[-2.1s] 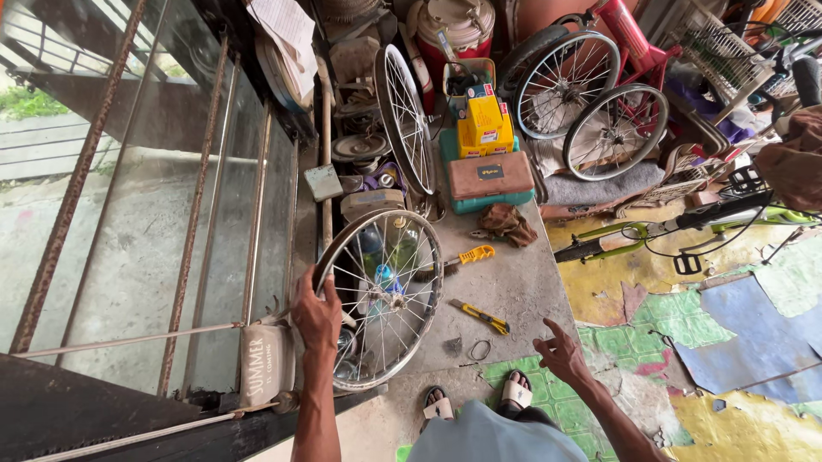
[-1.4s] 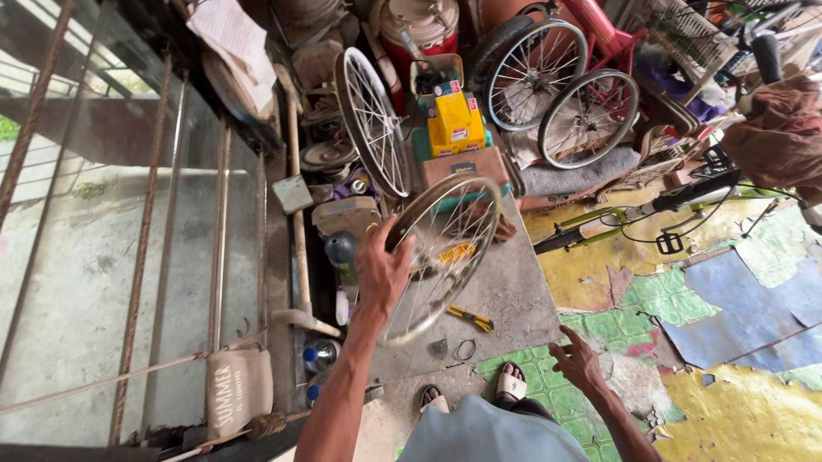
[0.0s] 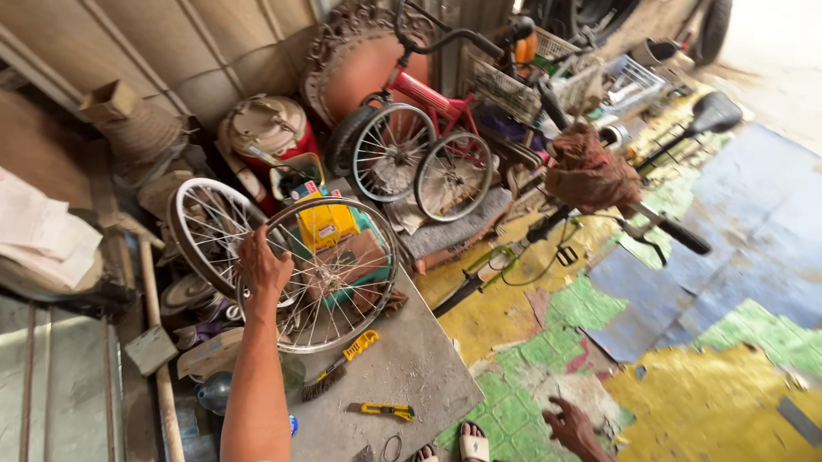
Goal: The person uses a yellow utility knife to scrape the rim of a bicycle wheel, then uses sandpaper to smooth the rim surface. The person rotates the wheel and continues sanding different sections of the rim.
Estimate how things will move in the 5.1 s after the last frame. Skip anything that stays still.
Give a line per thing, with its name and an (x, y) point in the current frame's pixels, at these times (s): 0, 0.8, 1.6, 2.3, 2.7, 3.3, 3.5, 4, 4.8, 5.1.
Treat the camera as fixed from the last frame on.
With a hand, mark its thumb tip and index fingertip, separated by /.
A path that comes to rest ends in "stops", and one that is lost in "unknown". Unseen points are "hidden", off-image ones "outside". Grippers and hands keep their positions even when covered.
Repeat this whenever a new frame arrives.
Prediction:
maroon sandpaper sheet: hidden hidden hidden hidden hidden hidden hidden hidden (510, 107) (512, 88)
left hand: (290, 250)/(261, 217) (516, 297)/(486, 261) (644, 221)/(625, 193) (603, 188)/(589, 171) (548, 181)/(533, 160) (560, 188)/(544, 166) (564, 193)/(544, 174) (573, 215)/(552, 194) (576, 219)/(559, 194) (574, 213)/(560, 186)
right hand: (534, 405)/(543, 388) (521, 303)/(522, 281) (659, 247)/(654, 231) (671, 182)/(667, 170) (568, 216)/(554, 181) (597, 186)/(581, 170) (573, 113)/(568, 109) (510, 81)/(511, 80) (505, 105)/(508, 103) (512, 73)/(510, 75)

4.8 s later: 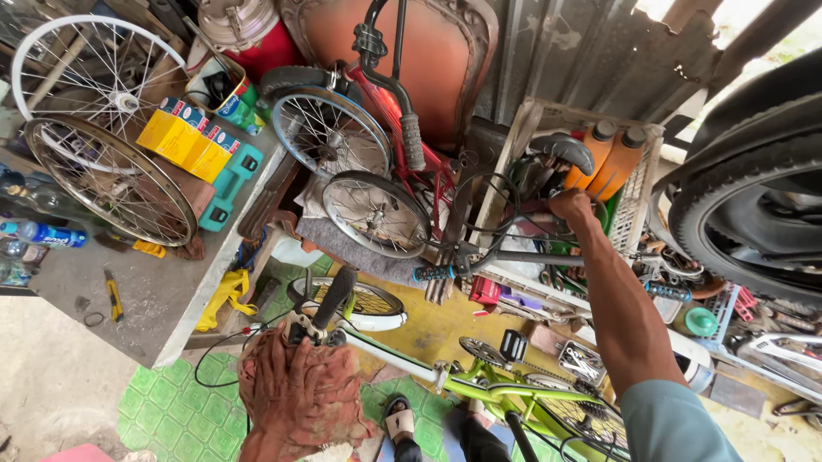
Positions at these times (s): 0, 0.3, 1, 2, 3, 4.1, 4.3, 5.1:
maroon sandpaper sheet: (545, 207) (543, 193) (464, 299) (430, 345) (424, 368) (457, 377) (458, 385) (449, 382)
black-handled scissors: hidden hidden hidden hidden (585, 307) (506, 359) (501, 358) (513, 357)
left hand: (318, 368)/(305, 338) (320, 362)/(305, 335) (459, 309)/(451, 278) (433, 350)/(427, 323) (431, 377)/(413, 315) (464, 387)/(466, 324) (466, 387)/(470, 342) (455, 388)/(457, 326)
right hand: (537, 200)/(554, 201) (560, 180)/(565, 177) (500, 299)/(503, 303) (554, 231)/(554, 228) (577, 276)/(588, 262) (522, 388)/(536, 363) (517, 388)/(532, 363) (539, 399)/(553, 372)

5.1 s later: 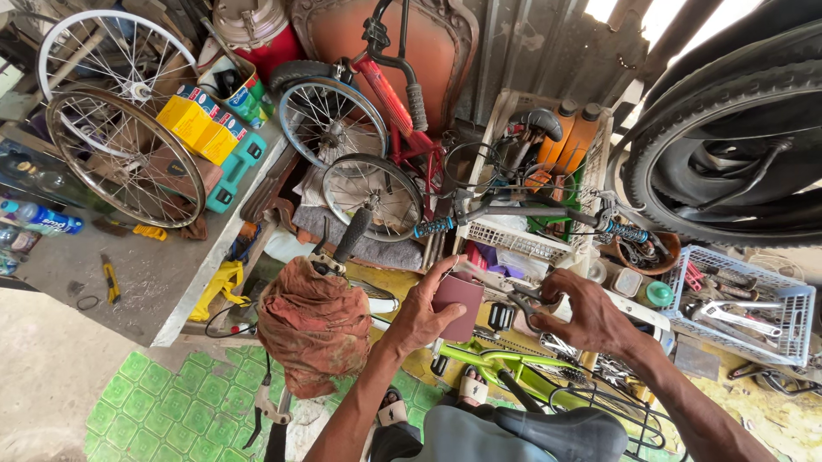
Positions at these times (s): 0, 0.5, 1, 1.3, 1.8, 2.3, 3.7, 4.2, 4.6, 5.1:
maroon sandpaper sheet: (457, 307) (465, 308) (445, 266) (451, 259) (443, 256) (439, 252) (448, 255) (448, 257) (455, 264) (428, 255)
black-handled scissors: (509, 290) (499, 289) (527, 302) (484, 343) (479, 342) (474, 337) (474, 313) (474, 315) (473, 316) (476, 331)
left hand: (463, 310)/(462, 258) (469, 312)/(469, 261) (443, 260)/(426, 222) (442, 256)/(437, 232) (432, 250)/(426, 231) (428, 248)/(420, 228) (452, 276)/(438, 221) (450, 278)/(435, 222) (458, 284)/(445, 229) (428, 273)/(408, 223)
right hand: (535, 320)/(544, 300) (513, 307)/(525, 297) (532, 336)/(519, 322) (500, 382)/(491, 377) (493, 382)/(483, 372) (493, 378)/(487, 369) (492, 346)/(482, 339) (495, 344)/(485, 343) (492, 350)/(478, 343) (502, 371)/(503, 362)

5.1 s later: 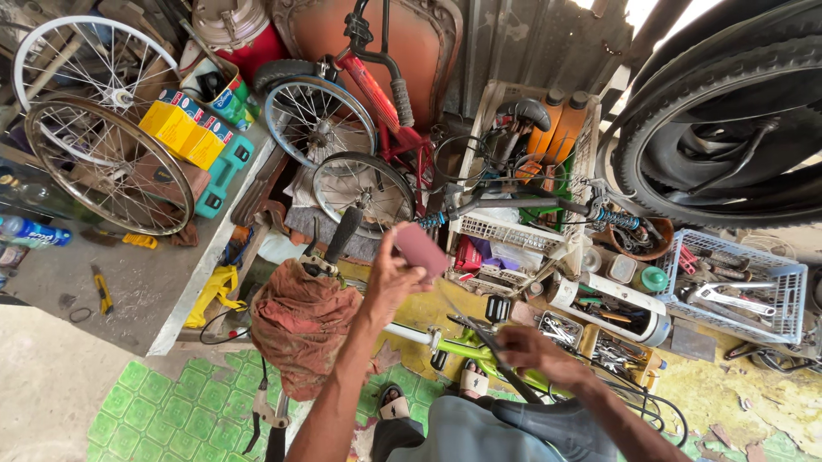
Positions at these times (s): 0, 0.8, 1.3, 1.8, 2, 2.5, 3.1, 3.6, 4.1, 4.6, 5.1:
maroon sandpaper sheet: (421, 252) (441, 273) (477, 291) (453, 288) (455, 293) (479, 328) (522, 321) (535, 300) (560, 247) (585, 235) (547, 263)
small maroon sandpaper strip: hidden hidden hidden hidden hidden hidden (461, 325) (439, 328) (344, 298) (254, 338) (473, 293)
left hand: (422, 270)/(400, 221) (443, 293)/(430, 237) (460, 305)/(462, 289) (450, 284)/(448, 283) (456, 289)/(460, 299) (465, 308)/(464, 319) (450, 351)/(442, 365) (425, 350)/(430, 354) (324, 324)/(331, 329) (230, 317)/(236, 334) (484, 298)/(483, 282)
right hand: (500, 364)/(501, 355) (516, 239)/(519, 215) (469, 294)/(476, 271) (469, 297)/(466, 282) (475, 298)/(472, 285) (479, 317)/(476, 311) (531, 265)/(533, 268) (561, 237)/(554, 242) (618, 215)/(609, 215) (658, 206)/(645, 212) (607, 209)/(595, 216)

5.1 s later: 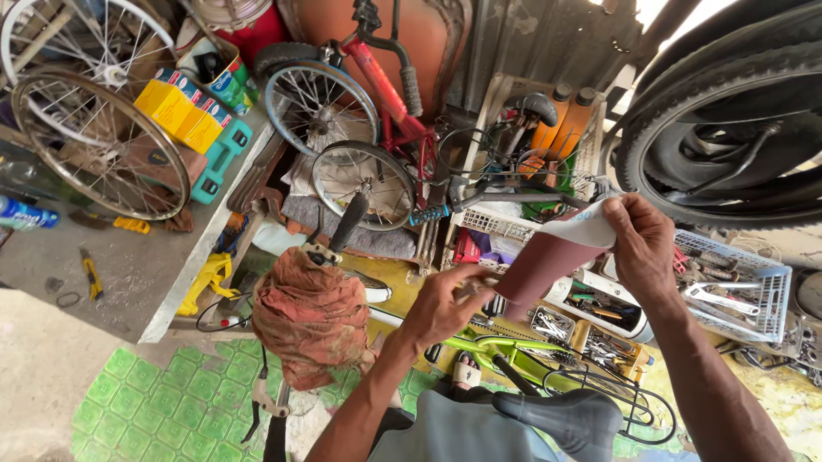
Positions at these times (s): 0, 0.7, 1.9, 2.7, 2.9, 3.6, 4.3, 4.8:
rusty spoked bicycle wheel: (101, 144) (101, 144) (101, 144) (101, 144) (101, 144) (101, 144) (118, 146) (129, 152)
maroon sandpaper sheet: (552, 257) (591, 180) hidden hidden hidden hidden hidden hidden
small maroon sandpaper strip: (478, 285) (389, 300) outside (118, 407) (92, 373) (125, 307) (191, 311) (185, 306)
left hand: (490, 290)/(488, 274) (410, 293)/(409, 294) (206, 460)/(230, 453) (103, 405)/(108, 401) (75, 373)/(81, 368) (88, 228)/(106, 207) (119, 112)/(96, 58) (147, 101)/(149, 77)
right hand: (614, 205)/(601, 212) (656, 179)/(647, 183) outside (131, 410)/(134, 404) (104, 376)/(109, 374) (120, 318)/(128, 308) (188, 323)/(196, 316) (175, 313)/(192, 305)

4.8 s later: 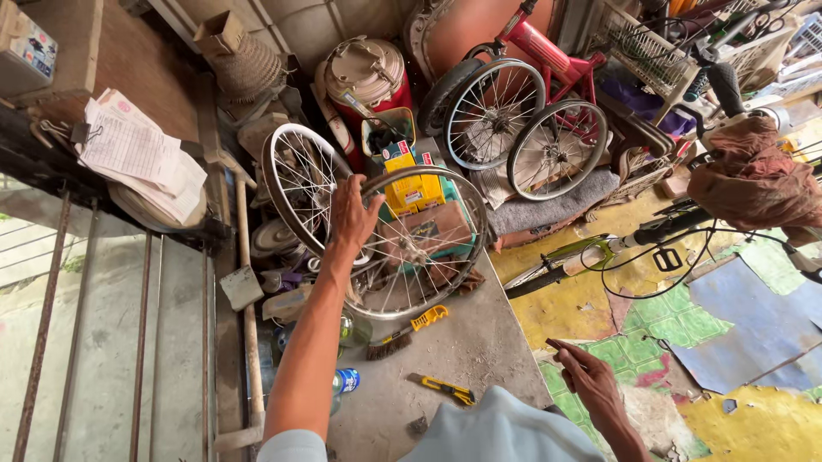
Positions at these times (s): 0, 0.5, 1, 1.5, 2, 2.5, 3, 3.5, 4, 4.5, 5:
rusty spoked bicycle wheel: (408, 244) (449, 267) (464, 300) (472, 301) (469, 300) (470, 302) (467, 301) stops
small maroon sandpaper strip: (555, 344) (517, 308) (510, 308) (508, 296) (546, 274) (534, 298) (535, 287) (537, 278) (510, 289) (526, 281) (494, 306)
left hand: (388, 192)/(367, 177) (461, 249)/(447, 220) (473, 276)/(461, 246) (488, 282)/(480, 252) (482, 280)/(475, 250) (496, 283)/(488, 252) (484, 284)/(477, 253) (482, 284)/(474, 255) (476, 282)/(466, 251) (480, 280)/(471, 251) (477, 274)/(468, 245)
right hand: (562, 352)/(552, 342) (521, 319)/(513, 304) (515, 323)/(508, 306) (527, 306)/(513, 289) (535, 298)/(529, 286) (537, 304)/(521, 289) (534, 296)/(523, 282) (541, 282)/(536, 286) (524, 284)/(514, 289) (526, 284)/(519, 290) (504, 308)/(497, 305)

